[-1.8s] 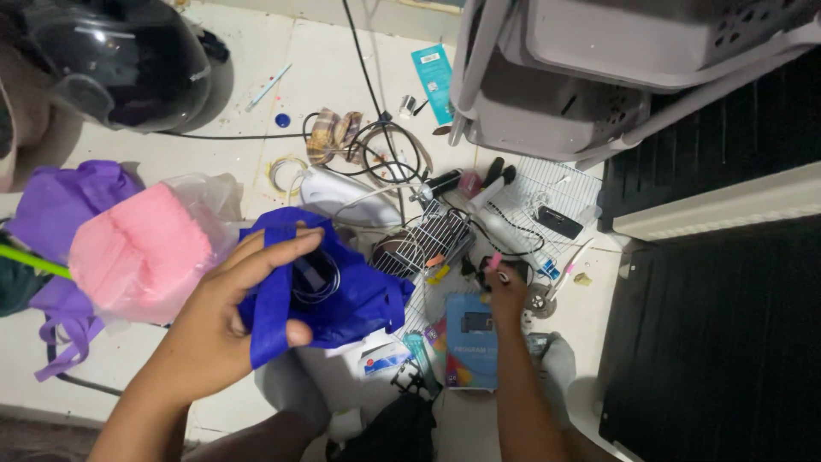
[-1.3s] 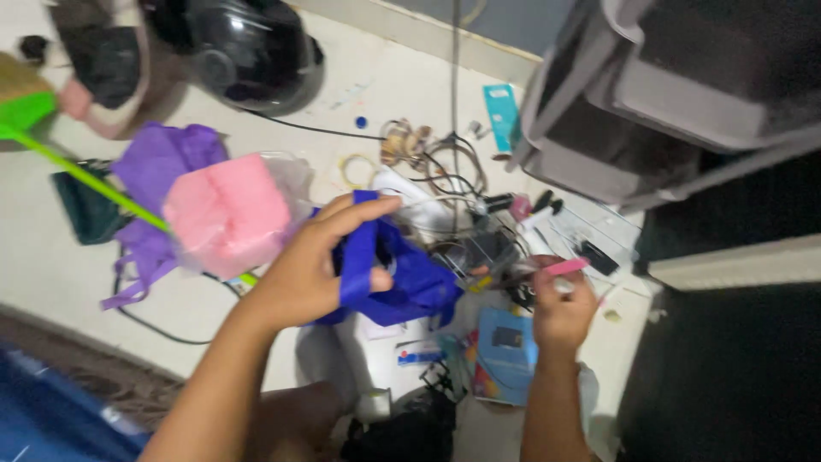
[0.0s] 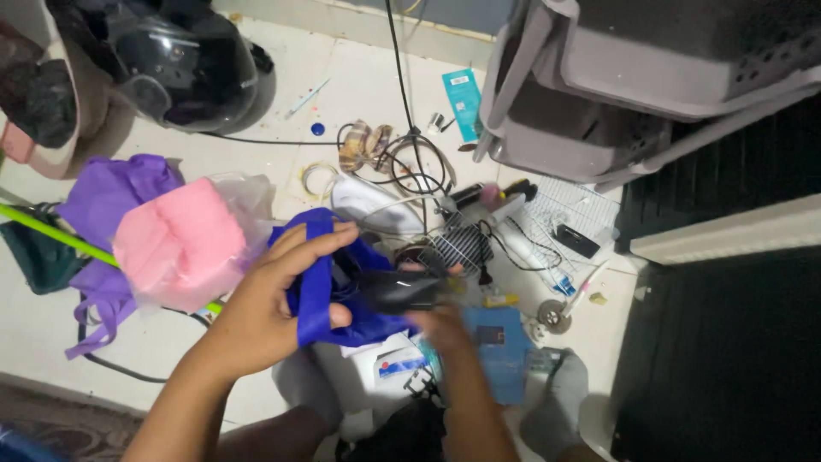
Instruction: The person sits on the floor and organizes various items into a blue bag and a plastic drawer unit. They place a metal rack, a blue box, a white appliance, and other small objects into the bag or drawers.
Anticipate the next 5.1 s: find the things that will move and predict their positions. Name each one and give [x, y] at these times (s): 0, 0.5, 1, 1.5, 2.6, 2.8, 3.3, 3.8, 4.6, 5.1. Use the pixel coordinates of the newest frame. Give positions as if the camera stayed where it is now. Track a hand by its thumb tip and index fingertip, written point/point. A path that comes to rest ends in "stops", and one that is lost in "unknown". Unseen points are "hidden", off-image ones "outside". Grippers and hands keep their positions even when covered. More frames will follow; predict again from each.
blue fabric tote bag: [344, 282] [331, 286] [328, 230] [330, 256] [260, 323] [265, 333] [244, 335] [261, 331] [280, 330] [259, 345]
thin black cable: [418, 164] [418, 164] [419, 163] [365, 217] [364, 249] [329, 250] [255, 316] [303, 268] [278, 207] [289, 253]
left hand: [351, 314]/[356, 233] [317, 306]/[313, 228] [305, 270]/[294, 199] [289, 298]/[288, 219] [156, 263]/[157, 246] [206, 272]/[204, 250] [294, 346]/[311, 276] [130, 244]/[148, 247] [233, 244]/[247, 235] [299, 313]/[316, 299]
right hand: [401, 311]/[406, 269] [443, 269]/[440, 265] [423, 213]/[437, 194] [307, 278]/[298, 276] [441, 266]/[446, 239] [445, 220]/[430, 241] [291, 391]/[264, 382] [404, 275]/[404, 277] [492, 161]/[477, 165] [261, 312]/[274, 295]

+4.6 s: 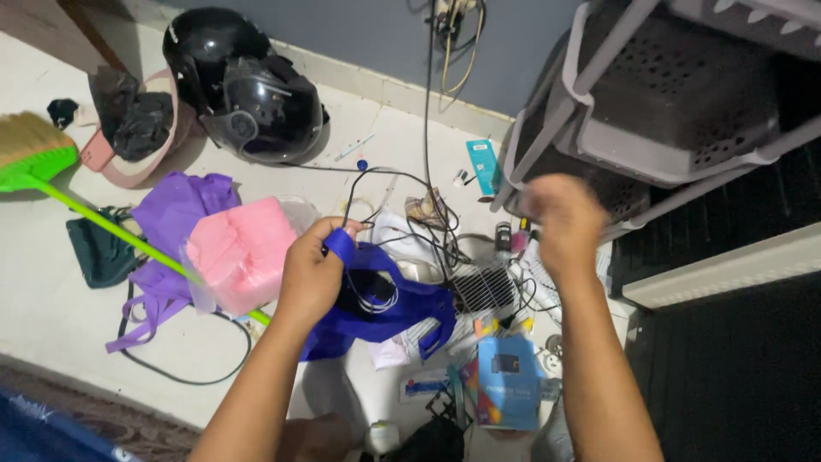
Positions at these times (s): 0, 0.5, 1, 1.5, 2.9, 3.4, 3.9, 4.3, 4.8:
blue fabric tote bag: [375, 302] [368, 305] [343, 298] [321, 278] [332, 284] [381, 296] [410, 274] [413, 265] [390, 262]
thin black cable: [391, 205] [417, 228] [382, 257] [358, 301] hidden hidden hidden hidden hidden
flat black case: [574, 286] [574, 286] [574, 286] [574, 286] [574, 286] [574, 286] [574, 286] [571, 271] [545, 290]
white earphone cable: hidden hidden hidden hidden hidden hidden [563, 268] [562, 268] [549, 287]
left hand: [351, 230]/[361, 225] [404, 281]/[414, 274] [355, 283]/[361, 250] [305, 321]/[252, 202] [323, 295]/[303, 224] [343, 287]/[351, 251] [381, 280]/[374, 231] [374, 243]/[365, 201] [358, 251]/[303, 197]
right hand: [547, 187]/[533, 191] [390, 269]/[392, 262] [348, 266]/[342, 251] [302, 276]/[304, 258] [382, 286]/[374, 296] [499, 317]/[503, 315] [562, 294]/[567, 275] [557, 285]/[555, 271] [524, 282]/[550, 279]

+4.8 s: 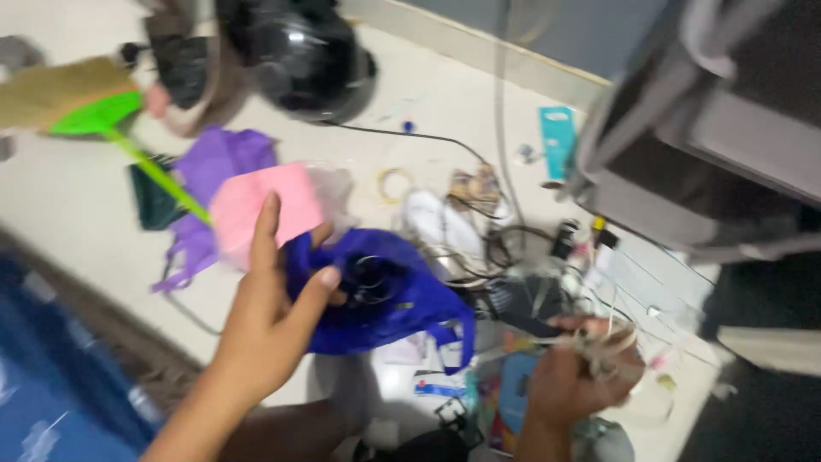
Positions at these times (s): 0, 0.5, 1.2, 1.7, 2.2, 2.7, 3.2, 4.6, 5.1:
blue fabric tote bag: [375, 293] [264, 341] [350, 312] [394, 294] [410, 275] [398, 302] [319, 338] [406, 306] [358, 320]
white earphone cable: [603, 349] [369, 308] [351, 286] hidden hidden hidden hidden hidden hidden
bunch of small pink, yellow and black items: [593, 240] [593, 240] [593, 240] [593, 240] [591, 236] [574, 278] [332, 282] hidden hidden
white wire rack panel: [473, 338] [473, 338] [473, 338] [473, 338] [473, 338] hidden hidden [474, 339] [547, 354]
left hand: [331, 277]/[273, 197] [221, 300]/[154, 213] [286, 323]/[253, 222] [316, 240]/[338, 265] [352, 251]/[352, 214] [364, 266]/[344, 196] [247, 300]/[212, 224] [368, 306]/[369, 241] [474, 372]/[468, 308]
right hand: [570, 329]/[608, 338] [369, 351]/[345, 333] [310, 315]/[313, 312] [584, 261]/[593, 252] [568, 258]/[582, 240] [563, 303]/[586, 281] [328, 337]/[327, 293] [423, 356]/[433, 369] [596, 373]/[604, 343]

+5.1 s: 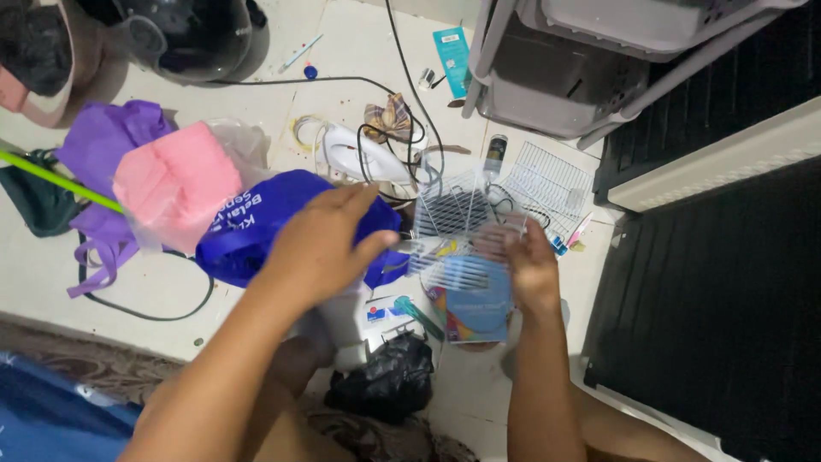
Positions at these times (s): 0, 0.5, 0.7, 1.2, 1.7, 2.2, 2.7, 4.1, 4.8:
white wire rack panel: [464, 231] [322, 68] [298, 48] [268, 50] [347, 157] [315, 129] [297, 78] [442, 171] [431, 180]
white wire rack shelf: [452, 213] [452, 213] [455, 212] [464, 213] [525, 153] [335, 113] [309, 72] [437, 177] [428, 185]
white wire grid panel: [545, 186] [545, 186] [545, 186] [545, 186] [545, 186] [545, 186] [545, 186] [545, 186] [533, 220]
left hand: [391, 236]/[377, 190] [303, 118]/[309, 96] [281, 102]/[284, 81] [251, 93]/[254, 79] [346, 152]/[355, 124] [315, 129]/[305, 110] [284, 100]/[284, 80] [431, 159]/[433, 160] [420, 170]/[423, 164]
right hand: [504, 233]/[506, 207] [460, 223]/[473, 205] [451, 223]/[486, 191] [478, 197]/[479, 201] [556, 144]/[547, 139] [446, 196]/[459, 194] [451, 266]/[448, 260] [519, 223]/[532, 186] [514, 216]/[508, 205]

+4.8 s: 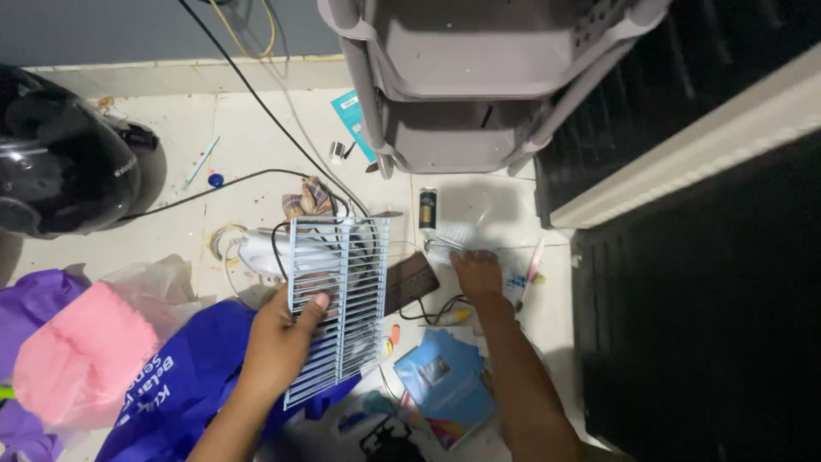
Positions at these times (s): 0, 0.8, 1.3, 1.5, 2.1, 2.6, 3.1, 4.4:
blue fabric tote bag: [199, 379] [199, 379] [240, 381] [243, 372] [190, 447] [163, 435] [212, 393] [219, 382]
white wire rack panel: [336, 305] [339, 365] [357, 340] [353, 351] [337, 320] [213, 397] hidden hidden
white wire rack shelf: [341, 300] [343, 361] [359, 336] [357, 346] [341, 314] [217, 394] hidden hidden
white wire grid panel: [488, 261] [356, 350] [363, 333] [360, 341] [347, 310] [208, 404] hidden hidden
left hand: [321, 297]/[327, 284] [268, 380]/[264, 328] [229, 460]/[216, 443] [272, 435]/[246, 425] outside outside outside outside/[252, 448]
right hand: [466, 264]/[456, 256] [402, 328]/[411, 277] [374, 370]/[394, 336] [370, 378]/[388, 345] [353, 350]/[368, 297] [248, 391]/[234, 385] outside [446, 403]/[491, 361]

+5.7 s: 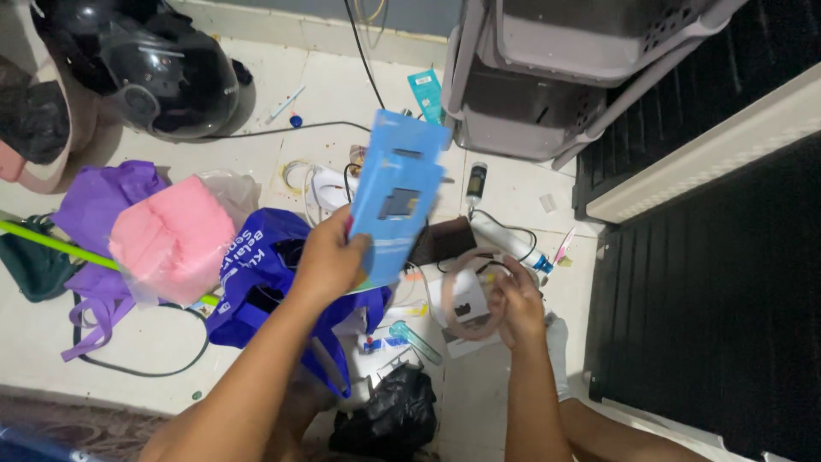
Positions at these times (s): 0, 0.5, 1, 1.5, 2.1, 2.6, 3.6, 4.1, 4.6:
flat blue software boxes: [395, 199] [377, 216] [429, 287] [383, 294] [338, 290] [325, 297] [442, 145] [503, 172] [519, 191]
pale pink ring hoop: [485, 295] [508, 280] [468, 281] [413, 276] [398, 268] [401, 265] outside hidden hidden
left hand: [364, 236]/[371, 211] [356, 241]/[364, 215] [403, 273]/[429, 268] [396, 266]/[387, 279] [362, 239]/[347, 273] [342, 223]/[370, 252] [392, 129]/[434, 126] [446, 217]/[445, 154] [413, 257]/[414, 230]
right hand: [501, 275]/[505, 260] [541, 271]/[529, 268] [522, 266]/[515, 259] [473, 282]/[467, 275] [423, 310]/[443, 251] [436, 274]/[428, 265] [734, 5]/outside [551, 240]/[557, 221] [549, 263]/[545, 251]

